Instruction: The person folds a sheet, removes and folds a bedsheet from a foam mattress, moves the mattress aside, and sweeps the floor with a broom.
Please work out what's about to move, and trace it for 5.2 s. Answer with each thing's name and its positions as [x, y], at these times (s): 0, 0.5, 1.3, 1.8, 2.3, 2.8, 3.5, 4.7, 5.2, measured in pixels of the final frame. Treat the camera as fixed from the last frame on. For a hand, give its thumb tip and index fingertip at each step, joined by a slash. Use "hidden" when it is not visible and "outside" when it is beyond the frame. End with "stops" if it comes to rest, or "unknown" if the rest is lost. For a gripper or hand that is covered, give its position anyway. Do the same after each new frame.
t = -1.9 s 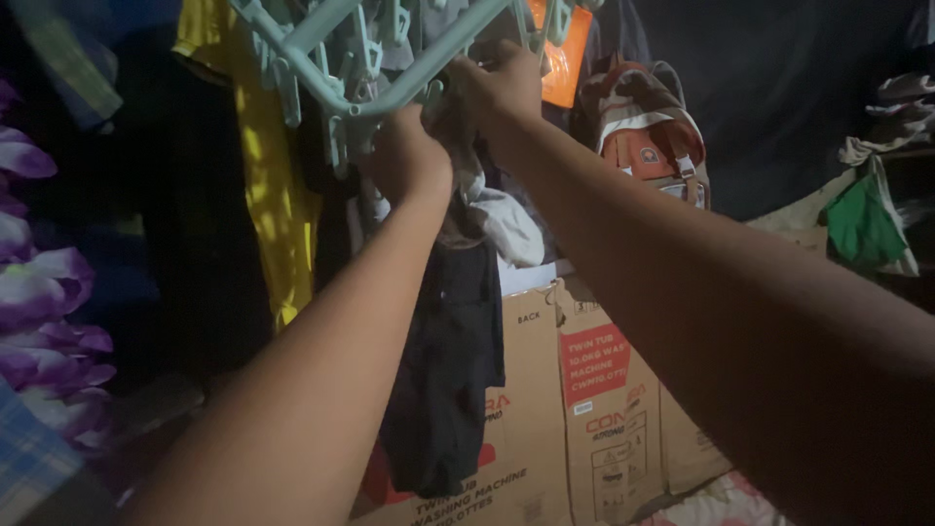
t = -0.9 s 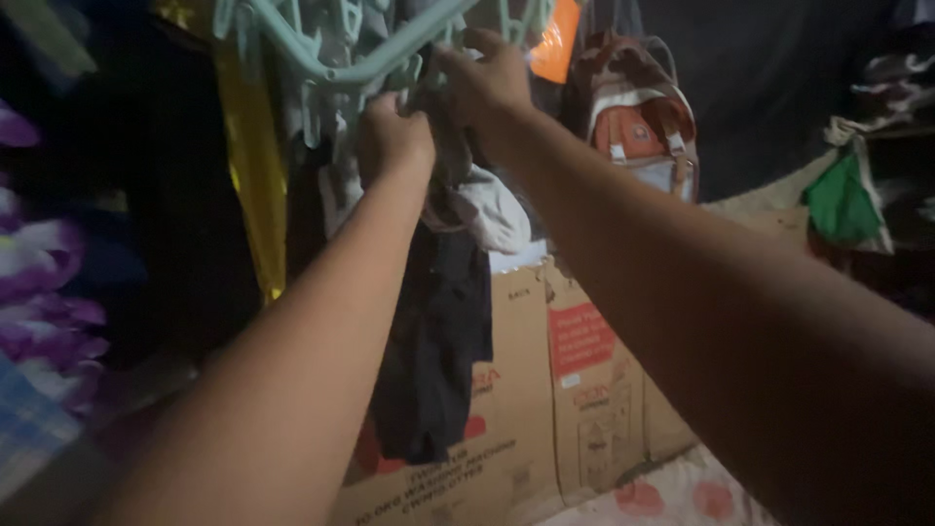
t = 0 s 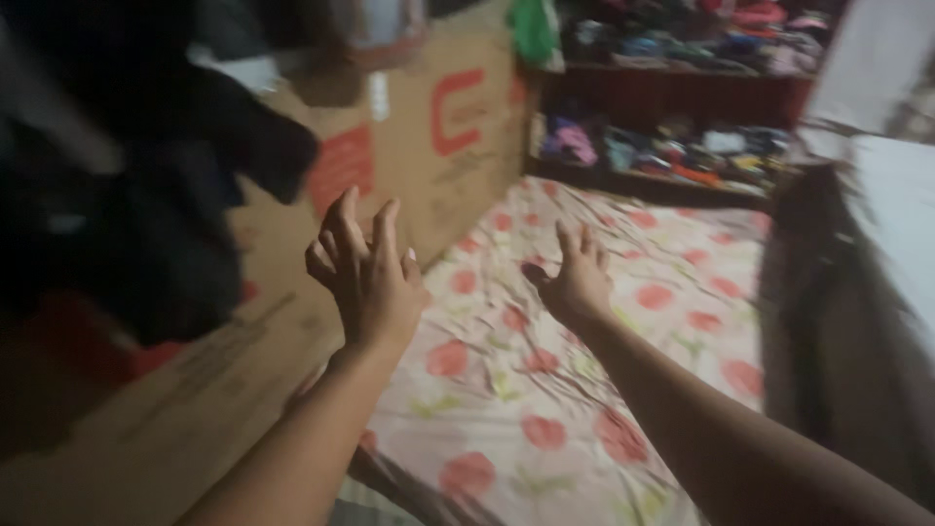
left hand: [411, 257]/[394, 203] [463, 302]/[453, 250] [697, 417]/[699, 354] outside outside unknown
right hand: [526, 272]/[563, 221] [584, 325]/[632, 274] [881, 511]/outside outside unknown

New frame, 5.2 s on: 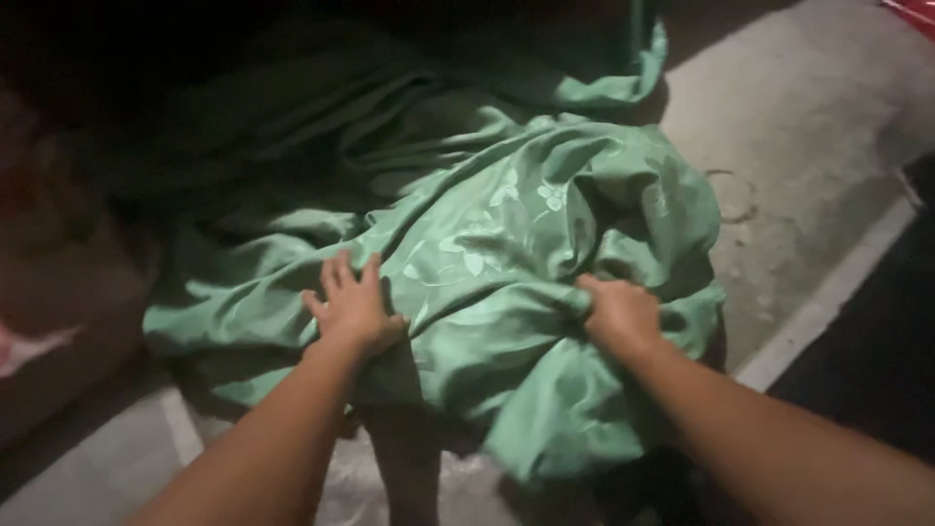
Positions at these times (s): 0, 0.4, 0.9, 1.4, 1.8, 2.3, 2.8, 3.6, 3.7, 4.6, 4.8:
green floral satin sheet: [475, 278] [525, 256] [571, 271] [575, 286] [573, 286] [582, 279] [603, 283] [661, 280] [657, 279] [650, 250] [648, 249]
left hand: [404, 325]/[371, 254] [387, 339]/[334, 258] [571, 256]/[566, 248] [487, 251]/[456, 244] [410, 192]/[369, 182] [433, 247]/[387, 166] [527, 255]/[527, 253] [484, 232]/[505, 139] [477, 245]/[497, 165] [666, 146]/[654, 120] [777, 181]/[778, 170]
right hand: [598, 312]/[584, 293] [780, 295]/[787, 262] [697, 207]/[721, 165] [595, 319]/[623, 259] [594, 325]/[610, 276] [624, 314]/[630, 257] [685, 224]/[662, 231] [615, 308]/[665, 229] [613, 309]/[663, 231] [681, 316]/[704, 305] [769, 291]/[760, 297]

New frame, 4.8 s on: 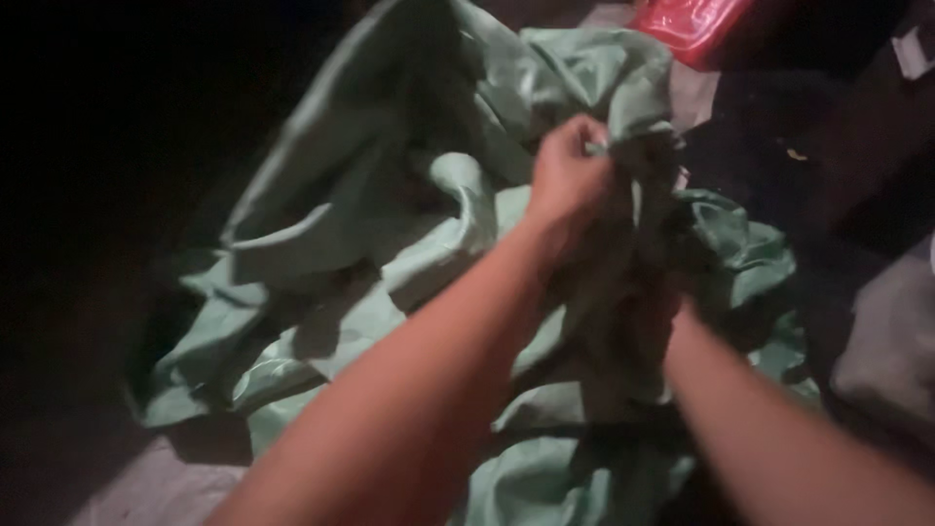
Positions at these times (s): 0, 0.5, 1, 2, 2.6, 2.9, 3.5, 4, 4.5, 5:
green floral satin sheet: [489, 270] [522, 345] [502, 342] [563, 321] [588, 349] [587, 345] [605, 329] [547, 385] [570, 376] [602, 338]
left hand: [607, 165]/[606, 155] [411, 222]/[404, 204] [296, 326]/[214, 347] [619, 410]/[626, 341] [414, 222]/[352, 249] [414, 247]/[388, 262] [609, 277]/[605, 258] [553, 370]/[548, 357] [436, 270]/[445, 274] [518, 153]/[473, 151]
right hand: [647, 261]/[645, 267] [550, 287]/[607, 196] [585, 300]/[579, 278] [558, 272]/[611, 205] [590, 328]/[684, 277] [595, 339]/[676, 289] [652, 333]/[705, 322] [692, 225]/[715, 144] [520, 296]/[559, 227] [542, 373]/[544, 334]

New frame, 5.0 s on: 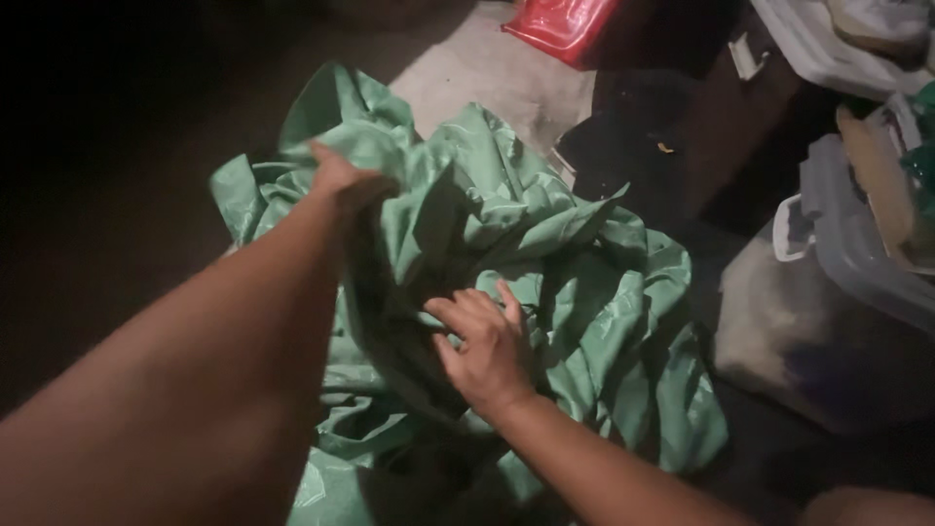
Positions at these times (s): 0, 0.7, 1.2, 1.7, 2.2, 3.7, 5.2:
green floral satin sheet: [489, 300] [469, 335] [446, 333] [465, 339] [464, 328] [410, 314] hidden
left hand: [386, 146]/[344, 151] [452, 347]/[462, 342] [423, 345]/[435, 317] [486, 326]/[378, 223] [497, 339]/[394, 227] [321, 374]/[218, 332] unknown
right hand: [442, 340]/[437, 304] [562, 200]/[579, 203] [455, 254]/[513, 212] [533, 284]/[614, 256] [531, 265]/[595, 208] [456, 246]/[492, 216] unknown

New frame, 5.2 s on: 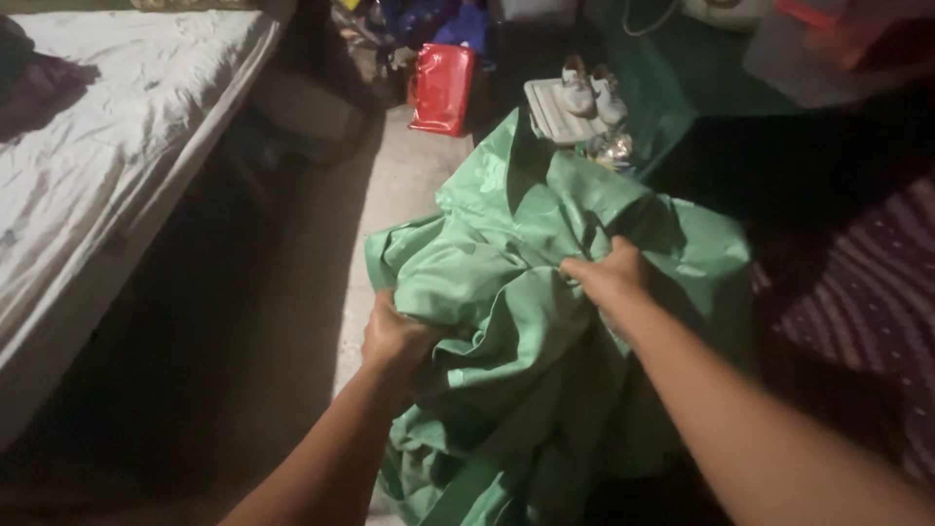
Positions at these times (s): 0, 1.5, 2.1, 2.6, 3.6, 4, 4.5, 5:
green floral satin sheet: [541, 314] [520, 295] [547, 317] [750, 469] outside outside outside outside
left hand: [463, 339]/[399, 293] [449, 323]/[393, 290] [478, 339]/[422, 283] [681, 511]/[618, 396] unknown
right hand: [563, 270]/[587, 253] [544, 250]/[568, 227] [591, 276]/[640, 248] [863, 466]/[927, 445] unknown

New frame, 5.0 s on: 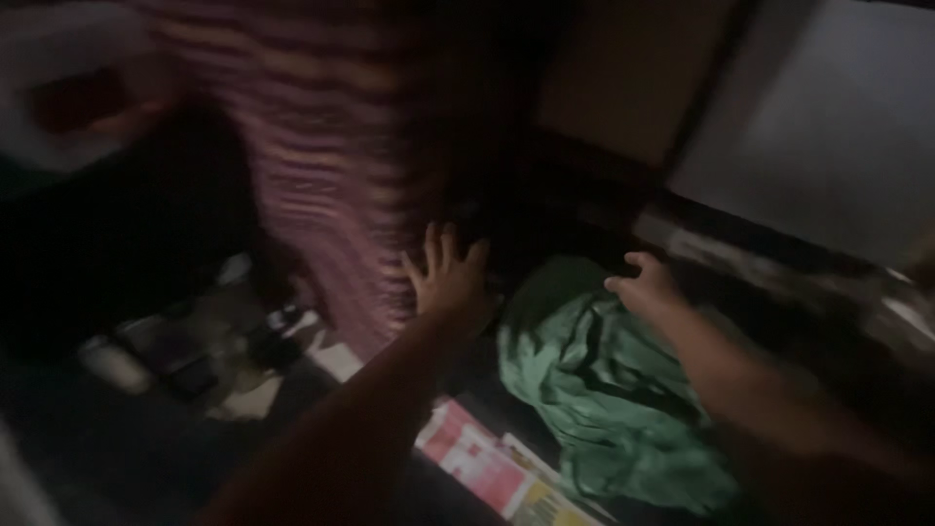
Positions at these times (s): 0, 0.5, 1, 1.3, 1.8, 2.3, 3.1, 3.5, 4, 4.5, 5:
left hand: [497, 304]/[481, 244] [166, 368]/[104, 307] outside outside unknown
right hand: [608, 283]/[627, 260] [358, 302]/[400, 241] [0, 425]/[53, 333] outside outside unknown

